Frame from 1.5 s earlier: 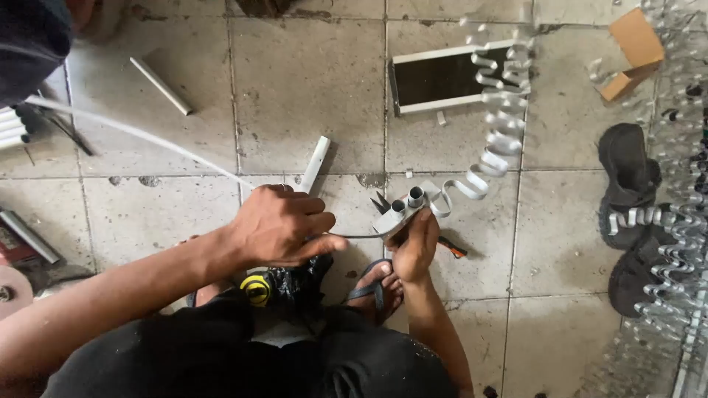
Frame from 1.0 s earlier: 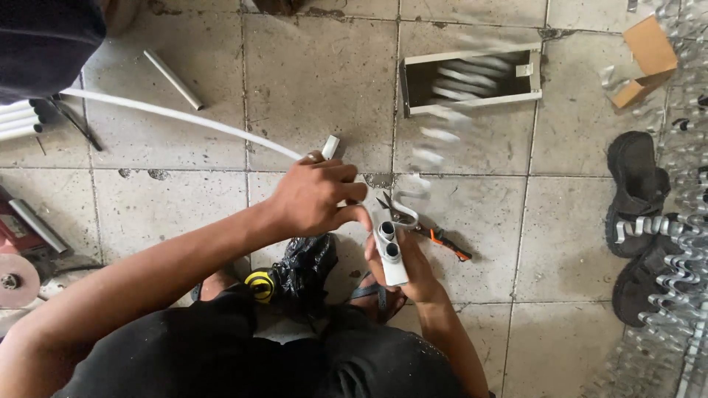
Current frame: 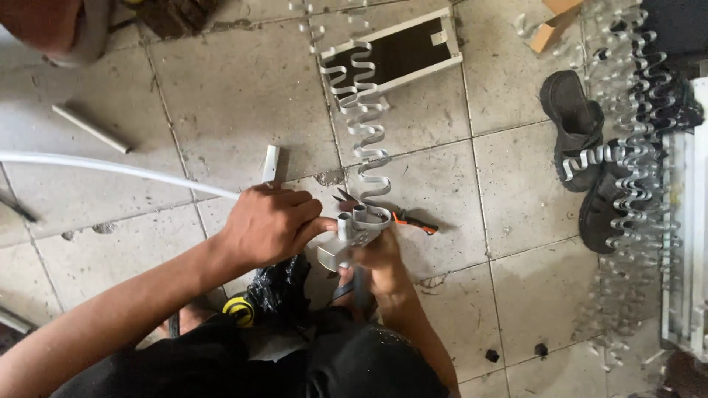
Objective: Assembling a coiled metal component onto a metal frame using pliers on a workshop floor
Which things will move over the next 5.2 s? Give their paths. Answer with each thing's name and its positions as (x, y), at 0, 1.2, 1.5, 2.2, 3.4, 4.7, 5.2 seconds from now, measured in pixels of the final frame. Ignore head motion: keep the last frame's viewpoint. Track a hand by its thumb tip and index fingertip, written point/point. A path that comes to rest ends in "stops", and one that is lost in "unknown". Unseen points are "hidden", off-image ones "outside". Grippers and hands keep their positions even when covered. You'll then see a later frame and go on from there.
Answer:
metal bending jig with two round pegs: (347, 239) (327, 159) (330, 153) (336, 147) (353, 201) (385, 243) (415, 245)
long aluminium strip, partly bent into waves: (376, 212) (348, 167) (351, 166) (368, 137) (379, 169) (411, 219) (418, 198)
left hand: (335, 224)/(302, 225) (335, 238)/(333, 232) (316, 233)/(323, 209) (296, 214)/(294, 213) (279, 214)/(263, 230) (361, 229)/(332, 227) (353, 232)/(327, 239)
right hand: (348, 256)/(345, 205) (311, 155)/(333, 148) (318, 157)/(339, 147) (319, 179)/(343, 153) (369, 182)/(347, 202) (386, 265)/(385, 227) (406, 265)/(409, 239)

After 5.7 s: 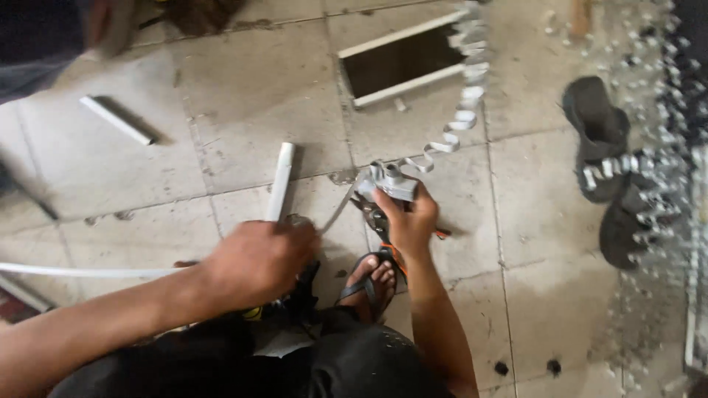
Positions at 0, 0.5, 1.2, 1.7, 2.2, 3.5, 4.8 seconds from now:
metal bending jig with two round pegs: (388, 184) (323, 161) (356, 157) (343, 157) (355, 191) (354, 251) (318, 151)
long aluminium strip, partly bent into waves: (420, 166) (345, 174) (387, 161) (372, 160) (378, 171) (401, 219) (347, 170)
left hand: (310, 246)/(305, 252) (335, 221)/(339, 212) (307, 227)/(297, 244) (309, 230)/(298, 249) (285, 220)/(266, 236) (340, 239)/(313, 237) (326, 224)/(320, 228)
right hand: (371, 194)/(392, 182) (332, 151)/(348, 142) (365, 150)/(362, 155) (342, 151)/(338, 161) (370, 181)/(358, 209) (358, 274)/(354, 237) (305, 155)/(323, 135)

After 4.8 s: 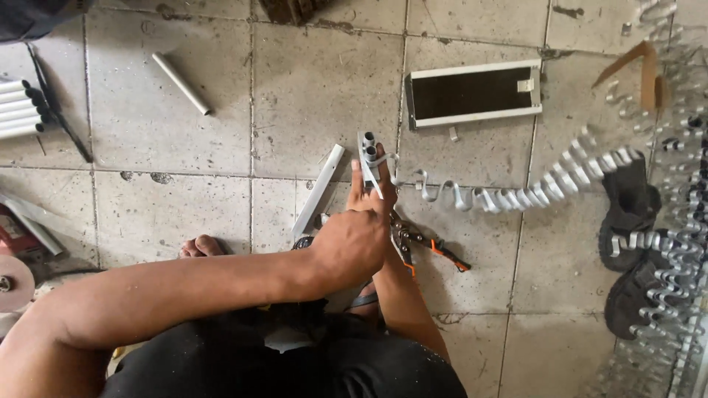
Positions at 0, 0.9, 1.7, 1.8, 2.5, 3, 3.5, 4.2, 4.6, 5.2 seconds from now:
metal bending jig with two round pegs: (370, 157) (398, 169) (375, 233) (374, 238) (421, 233) (366, 241) (424, 235) (401, 205) (360, 178) (391, 182)
long aluminium strip, partly bent into waves: (407, 184) (445, 182) (398, 195) (391, 197) (419, 195) (421, 222) (457, 203) (436, 185) (393, 190) (432, 181)
left hand: (377, 233)/(368, 235) (359, 226)/(353, 232) (347, 200)/(324, 197) (351, 207)/(330, 194) (361, 216)/(333, 213) (365, 221)/(339, 225) (322, 208)/(305, 211) (305, 230)/(305, 238) (352, 263)/(359, 241) (338, 235)/(339, 241)
right hand: (355, 158)/(378, 143) (401, 173)/(391, 167) (383, 208)/(358, 221) (377, 216)/(360, 237) (428, 237)/(417, 234) (372, 257)/(370, 218) (419, 250)/(419, 229) (394, 214)/(404, 209) (345, 181)/(369, 174) (395, 182)/(394, 189)

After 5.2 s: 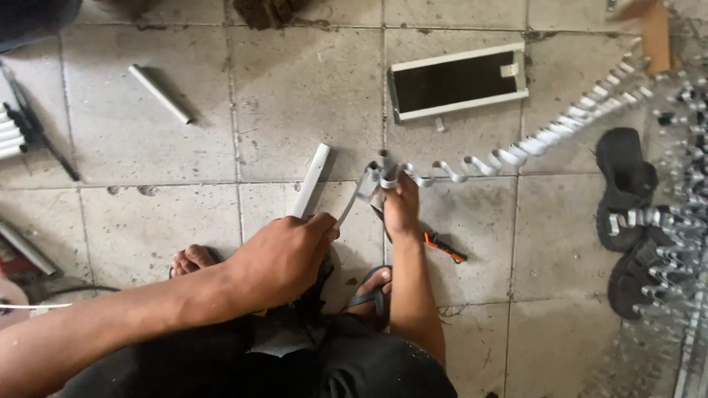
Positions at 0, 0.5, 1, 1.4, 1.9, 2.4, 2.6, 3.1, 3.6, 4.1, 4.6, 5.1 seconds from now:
metal bending jig with two round pegs: (379, 177) (372, 178) (374, 187) (365, 240) (382, 223) (370, 251) (393, 246) (402, 204) (391, 184) (332, 176) (378, 161) (362, 175)
long aluminium strip, partly bent into waves: (416, 175) (412, 177) (413, 183) (381, 198) (394, 183) (413, 223) (415, 200) (440, 182) (419, 161) (357, 183) (405, 161) (388, 157)
left hand: (323, 235)/(325, 241) (331, 226)/(327, 242) (322, 238)/(303, 247) (325, 214)/(307, 211) (348, 210)/(322, 203) (368, 233)/(341, 232) (361, 233)/(332, 231) (281, 234)/(273, 238) (299, 254)/(295, 254) (362, 268)/(360, 246) (328, 239)/(324, 243) (331, 226)/(317, 243)
right hand: (383, 177)/(382, 184) (364, 187)/(365, 171) (400, 181)/(372, 199) (375, 218)/(344, 235) (394, 212)/(358, 220) (378, 265)/(356, 228) (390, 260)/(388, 240) (396, 214)/(400, 205) (384, 192)/(391, 186) (340, 152)/(348, 142) (378, 164)/(365, 175) (394, 174)/(376, 158)

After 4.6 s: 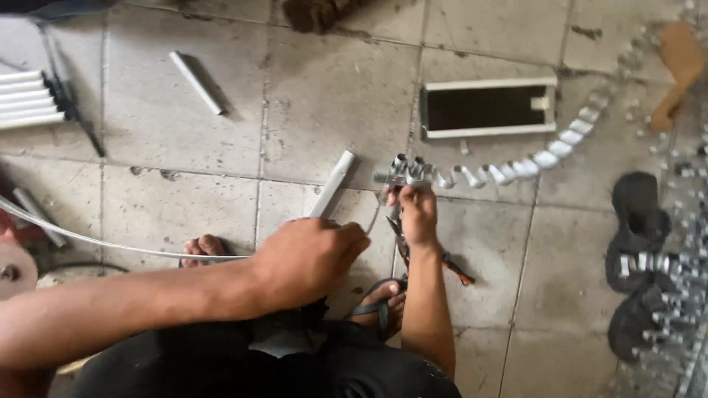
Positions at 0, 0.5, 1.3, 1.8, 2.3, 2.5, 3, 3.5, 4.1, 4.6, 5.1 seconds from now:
metal bending jig with two round pegs: (405, 174) (388, 186) (409, 196) (387, 258) (424, 232) (440, 257) (443, 270) (439, 220) (363, 159) (401, 176) (392, 169)
long aluminium strip, partly bent into waves: (440, 179) (425, 174) (453, 193) (400, 221) (437, 194) (440, 205) (452, 225) (472, 202) (394, 176) (452, 182) (440, 176)
left hand: (356, 247)/(350, 250) (361, 234)/(344, 249) (343, 248)/(318, 254) (356, 203)/(339, 198) (369, 213)/(348, 204) (379, 224)/(353, 215) (379, 244)/(354, 238) (297, 228)/(299, 225) (395, 244)/(393, 236) (350, 240)/(342, 253) (353, 243)/(337, 256)
right hand: (405, 177)/(390, 186) (419, 189)/(402, 171) (435, 189)/(409, 209) (387, 231)/(362, 252) (449, 232)/(411, 230) (495, 294)/(449, 247) (441, 287)/(437, 262) (429, 233)/(436, 227) (352, 173)/(377, 169) (413, 166)/(403, 163) (388, 175)/(387, 171)

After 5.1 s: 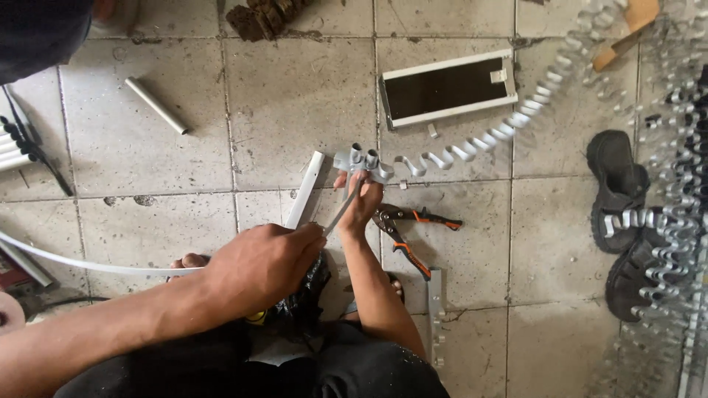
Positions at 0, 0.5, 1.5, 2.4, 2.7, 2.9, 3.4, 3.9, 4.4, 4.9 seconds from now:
metal bending jig with two round pegs: (363, 164) (370, 192) (396, 213) (399, 212) (377, 187) (349, 171) (316, 158) (364, 165) (359, 159) (361, 153)
long aluminium strip, partly bent into waves: (400, 164) (403, 179) (409, 171) (430, 186) (409, 179) (380, 176) (345, 173) (391, 163) (390, 158) (397, 159)
left hand: (323, 243)/(310, 257) (282, 229)/(279, 240) (331, 179)/(303, 182) (294, 196)/(281, 207) (291, 228)/(284, 239) (320, 234)/(317, 242) (353, 222)/(336, 224) (309, 230)/(302, 248) (317, 229)/(303, 238) (322, 233)/(309, 249)
right hand: (359, 170)/(358, 166) (358, 198)/(375, 188) (431, 227)/(410, 220) (392, 217)/(397, 219) (363, 190)/(377, 190) (337, 173)/(354, 166) (302, 168)/(315, 156) (363, 169)/(361, 157) (351, 174)/(359, 159) (369, 163)/(359, 164)

